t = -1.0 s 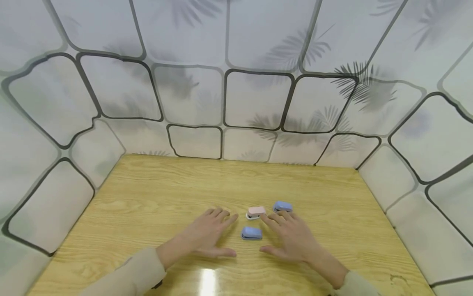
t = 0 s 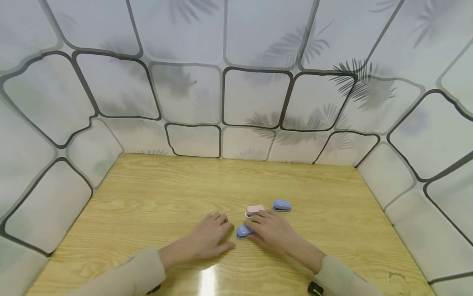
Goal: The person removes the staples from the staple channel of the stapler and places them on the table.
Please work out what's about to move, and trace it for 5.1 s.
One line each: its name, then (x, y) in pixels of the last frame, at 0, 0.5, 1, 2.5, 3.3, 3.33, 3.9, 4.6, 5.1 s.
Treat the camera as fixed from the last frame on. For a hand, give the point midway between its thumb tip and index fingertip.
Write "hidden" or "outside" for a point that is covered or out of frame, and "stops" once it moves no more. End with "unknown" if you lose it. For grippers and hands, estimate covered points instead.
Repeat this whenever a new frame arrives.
blue mini stapler: (245, 232) (229, 232) (215, 228) (201, 224) (203, 221) (203, 221) (206, 220) stops
left hand: (233, 236) (224, 236) (212, 232) (200, 228) stops
right hand: (246, 231) (232, 231) (217, 227) (203, 223) (205, 216) (205, 216) (212, 210) (215, 205) (217, 204)

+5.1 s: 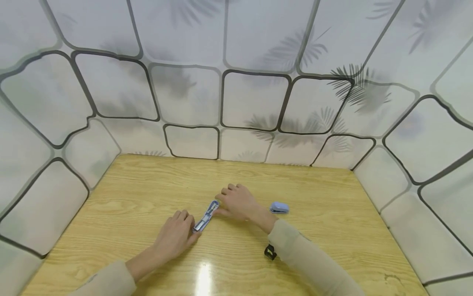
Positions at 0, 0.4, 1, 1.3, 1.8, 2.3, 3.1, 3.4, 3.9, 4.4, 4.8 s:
silver staple strip: (200, 226) (200, 226) (200, 226) (200, 226) (200, 226) (198, 226) (198, 227) (198, 225) (202, 224) (211, 230) (205, 245)
right hand: (215, 205) (219, 203) (214, 211) (208, 217) (204, 225) (201, 225) (200, 225) (201, 225) (204, 221) (213, 226) (207, 241)

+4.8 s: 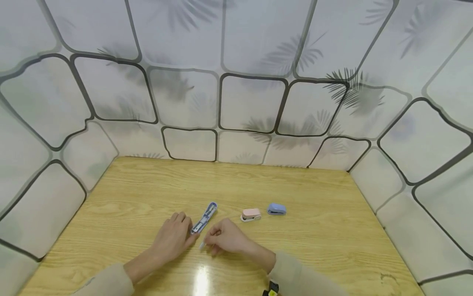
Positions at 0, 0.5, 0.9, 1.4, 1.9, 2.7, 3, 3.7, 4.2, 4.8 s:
pink mini stapler: (251, 215) (251, 215) (251, 215) (251, 215) (250, 215) (249, 215) (249, 215) (244, 221) (240, 228) (238, 231)
silver staple strip: (203, 246) (199, 254) (198, 257) (198, 257) (198, 257) (198, 257) (198, 257) (198, 257) hidden hidden
left hand: (194, 233) (194, 234) (194, 233) (194, 234) (195, 233) (195, 233) (195, 233) (214, 229) (226, 239) (232, 235)
right hand: (205, 242) (201, 251) (200, 252) (217, 238) (240, 221) (251, 213) (251, 214) (245, 219) (240, 225) (239, 228)

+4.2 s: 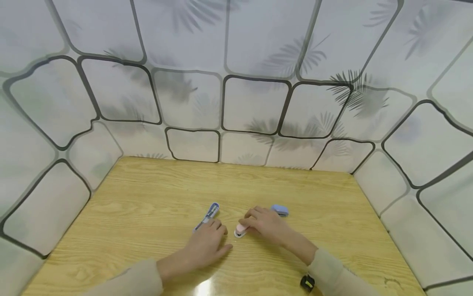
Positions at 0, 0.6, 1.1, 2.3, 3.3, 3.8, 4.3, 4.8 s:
right hand: (242, 226) (241, 229) (241, 229) (242, 227) (247, 219) (250, 215) (252, 213) (253, 212)

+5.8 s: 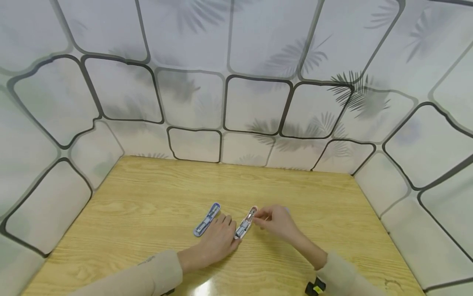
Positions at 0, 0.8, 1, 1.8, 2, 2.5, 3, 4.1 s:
silver staple strip: (240, 233) (240, 232) (239, 232) (238, 233) (240, 232) (246, 229) (250, 239) (247, 250)
right hand: (253, 219) (242, 230) (241, 230) (242, 231) (242, 231) (249, 225) (251, 236) (255, 238)

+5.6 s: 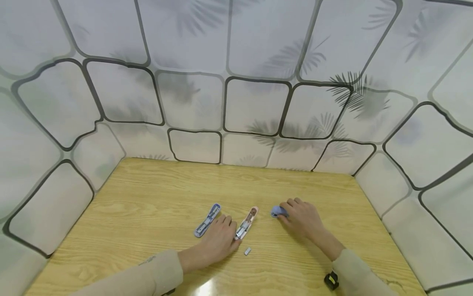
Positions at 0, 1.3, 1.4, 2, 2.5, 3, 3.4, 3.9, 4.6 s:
blue mini stapler: (279, 212) (284, 230) (284, 232) (281, 238) stops
left hand: (237, 237) (267, 244) (269, 245) (274, 247) (275, 242) stops
right hand: (280, 212) (285, 228) (285, 230) (282, 237) stops

